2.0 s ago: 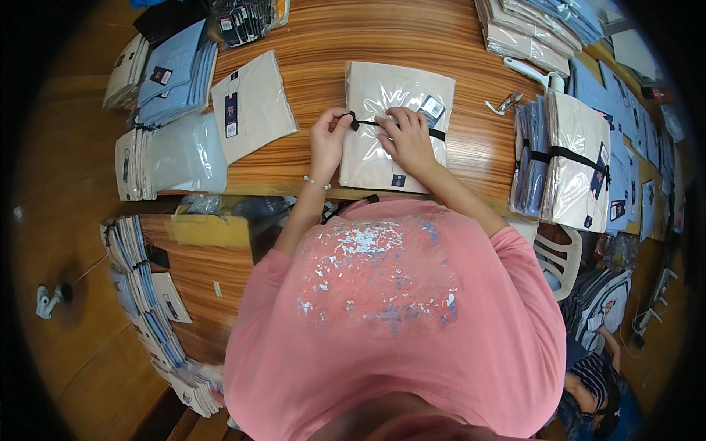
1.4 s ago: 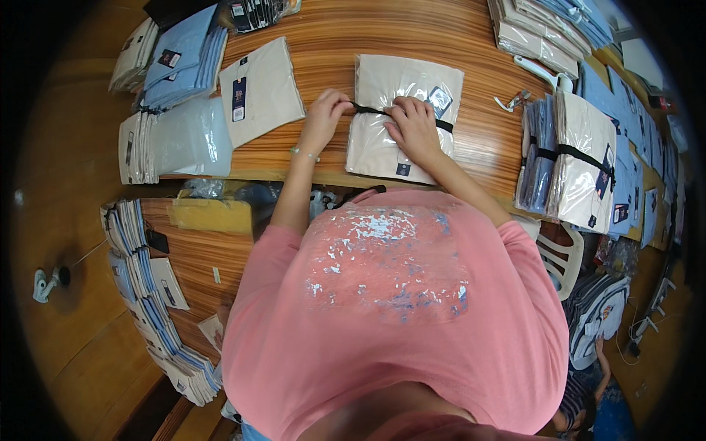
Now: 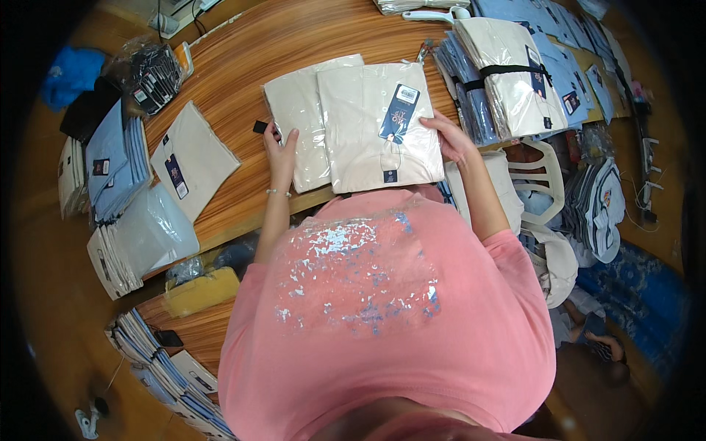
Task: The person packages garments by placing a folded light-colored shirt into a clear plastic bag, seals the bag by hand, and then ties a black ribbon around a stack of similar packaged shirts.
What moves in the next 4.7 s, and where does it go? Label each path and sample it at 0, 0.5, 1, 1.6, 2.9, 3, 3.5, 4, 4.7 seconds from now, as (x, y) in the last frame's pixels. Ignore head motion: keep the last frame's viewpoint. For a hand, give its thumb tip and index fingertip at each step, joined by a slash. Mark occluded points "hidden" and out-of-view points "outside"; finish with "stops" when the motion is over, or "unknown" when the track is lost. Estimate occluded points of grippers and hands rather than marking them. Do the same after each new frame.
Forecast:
bagged cream shirt: (381, 126) (467, 117) (336, 127) (456, 137) (480, 119) (482, 118) (439, 99) (340, 122) (336, 115)
bagged cream shirt: (300, 121) (300, 121) (366, 119) (422, 122) (406, 79) (407, 77) (352, 89) hidden hidden
bagged cream shirt: (194, 159) (194, 159) (194, 159) (194, 159) (238, 108) (283, 95) (315, 128) hidden hidden
left hand: (296, 129)/(271, 120) (287, 132)/(277, 124) (276, 124)/(281, 114) (327, 101)/(332, 97) (167, 122)/(159, 114) (229, 102)/(224, 95) (271, 111)/(270, 105) (297, 109)/(288, 100) (246, 109)/(230, 107)
right hand: (421, 118)/(413, 109) (497, 111)/(499, 86) (380, 116)/(380, 107) (434, 110)/(408, 102) (432, 105)/(406, 101) (432, 105)/(406, 101) (402, 91)/(380, 94) (371, 100)/(387, 100) (381, 103)/(391, 94)

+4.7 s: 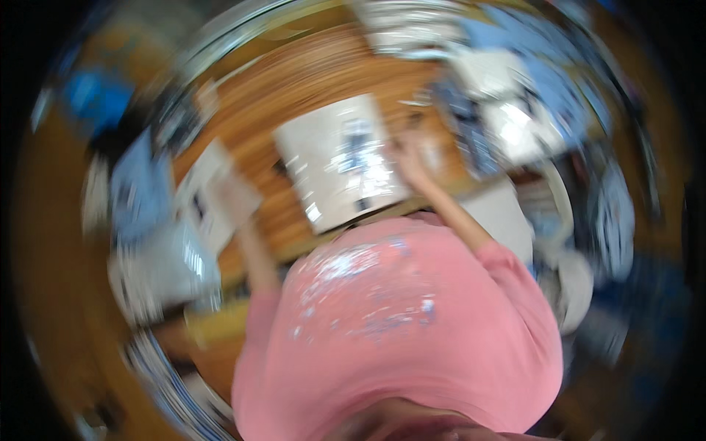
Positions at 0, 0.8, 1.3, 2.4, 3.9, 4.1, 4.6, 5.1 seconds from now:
bagged cream shirt: (215, 196) (220, 182) (340, 151) (344, 160) stops
left hand: (262, 158)/(247, 156) (202, 159)/(172, 143) (292, 141)/(281, 130) (324, 107)/(318, 99) (298, 105)/(297, 95) (293, 106)/(287, 94) (320, 120)/(311, 111) unknown
right hand: (383, 147)/(392, 137) (366, 144)/(364, 129) (379, 118)/(381, 106) (328, 112)/(330, 96) (326, 96)/(325, 82) (324, 94)/(320, 72) (328, 125)/(322, 111) (329, 120)/(326, 108)

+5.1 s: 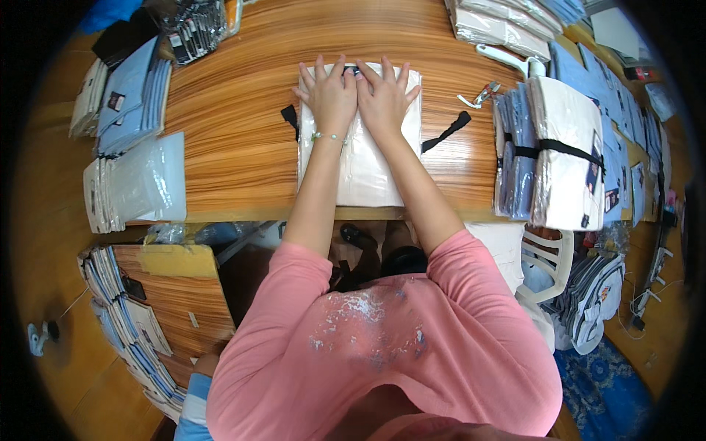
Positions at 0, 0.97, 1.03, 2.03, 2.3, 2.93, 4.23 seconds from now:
black ribbon: (447, 131) (447, 131) (447, 131) (447, 131) (447, 131) (434, 127) (416, 105)
right hand: (359, 77)/(361, 61) (432, 149)/(431, 140) (412, 168)/(414, 151) (405, 176)/(417, 158) (408, 178)/(418, 155) (442, 127)/(440, 112) (416, 98)/(426, 104)

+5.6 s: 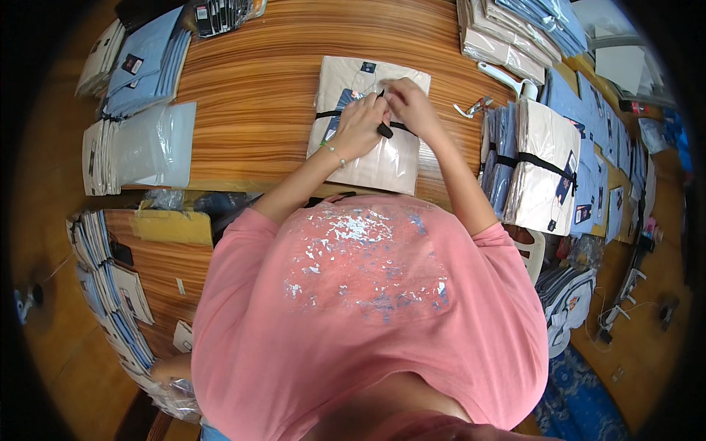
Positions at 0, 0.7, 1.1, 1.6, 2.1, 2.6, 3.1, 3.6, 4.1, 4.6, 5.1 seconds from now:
black ribbon: (384, 127) (390, 123) (388, 126) (395, 123) (388, 124) (395, 120) (404, 128) (422, 126) (413, 129) (415, 130) (409, 137)
left hand: (386, 116)/(383, 111) (381, 114)/(389, 114) (373, 125)/(383, 120) (388, 121)/(383, 113) (379, 122)/(374, 118) (393, 105)/(385, 116) (397, 131)/(396, 118) (419, 126)/(415, 124) (414, 132)/(412, 128) (410, 121)/(411, 123) (402, 133)/(405, 132)
right hand: (389, 93)/(385, 89) (396, 142)/(400, 138) (392, 124)/(397, 123) (413, 124)/(415, 122) (409, 132)/(414, 135) (408, 127)/(412, 129) (413, 136)/(415, 138) (412, 135)/(414, 136) (420, 123)/(424, 124) (419, 135)/(424, 134) (418, 141)/(416, 138)

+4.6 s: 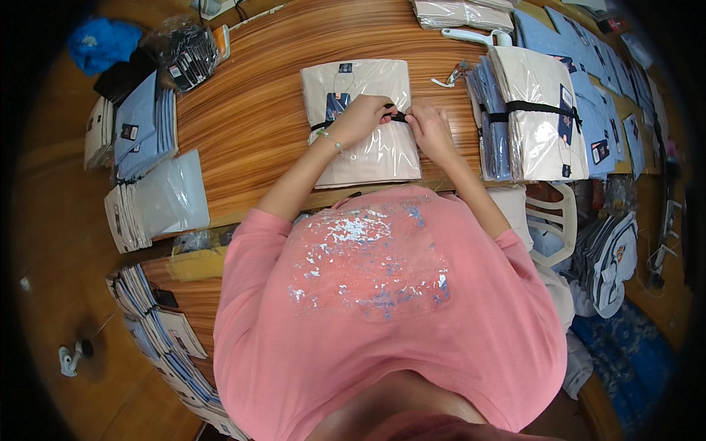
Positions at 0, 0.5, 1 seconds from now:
right hand: (404, 119)/(409, 117) (403, 125)/(400, 123) (394, 111)/(387, 107)

